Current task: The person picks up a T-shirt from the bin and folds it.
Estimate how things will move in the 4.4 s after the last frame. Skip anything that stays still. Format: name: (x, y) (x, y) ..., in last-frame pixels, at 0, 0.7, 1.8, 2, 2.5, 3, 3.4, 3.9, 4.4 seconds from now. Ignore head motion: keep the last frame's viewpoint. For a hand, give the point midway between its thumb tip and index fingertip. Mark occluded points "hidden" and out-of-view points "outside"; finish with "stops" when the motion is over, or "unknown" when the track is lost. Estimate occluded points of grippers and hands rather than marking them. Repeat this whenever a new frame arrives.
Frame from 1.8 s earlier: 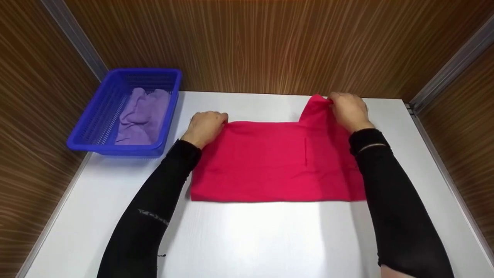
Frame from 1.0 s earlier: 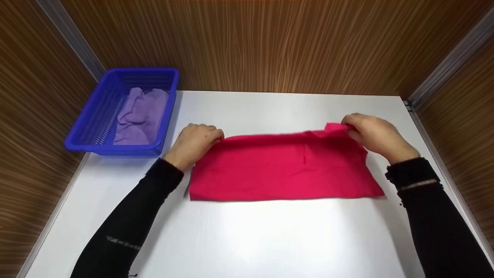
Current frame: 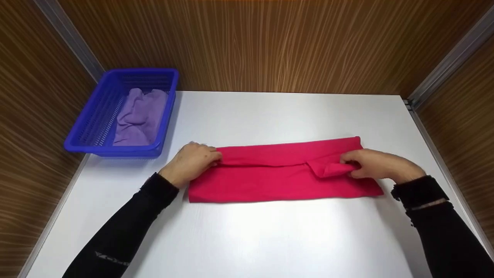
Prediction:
red T-shirt: (279, 171) (278, 172) (285, 165) (286, 163) (285, 164) (285, 169) stops
left hand: (222, 163) (225, 160) (247, 181) (253, 186) (259, 177) (270, 192) (279, 202) (273, 180) (277, 187)
right hand: (353, 173) (343, 168) (318, 149) (316, 141) (311, 140) (298, 143) (290, 142) (291, 147) (284, 149)

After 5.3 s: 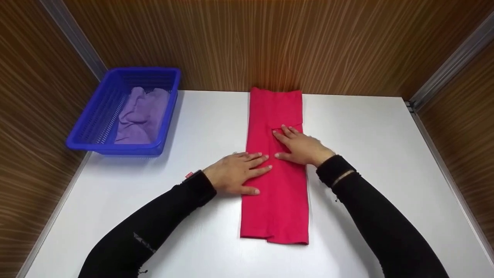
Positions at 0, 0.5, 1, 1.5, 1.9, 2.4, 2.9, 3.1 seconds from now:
red T-shirt: (276, 164) (275, 164) (275, 164) (275, 164) (275, 159) (276, 144) (276, 138) (276, 137)
left hand: (268, 179) (253, 197) (250, 213) (250, 217) (250, 193) (255, 156) (254, 129) (253, 127)
right hand: (279, 143) (297, 178) (306, 214) (303, 221) (308, 196) (309, 158) (303, 131) (304, 131)

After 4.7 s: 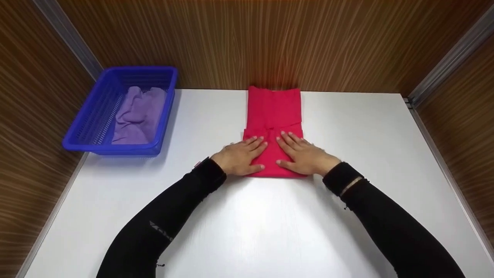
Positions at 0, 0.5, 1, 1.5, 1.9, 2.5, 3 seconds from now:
red T-shirt: (273, 134) (269, 149) (269, 151) (269, 151) (269, 141) (271, 154) (269, 150)
left hand: (270, 155) (266, 175) (260, 190) (256, 186) (256, 166) (253, 133) (249, 124)
right hand: (282, 150) (280, 169) (281, 188) (291, 185) (306, 163) (302, 129) (292, 119)

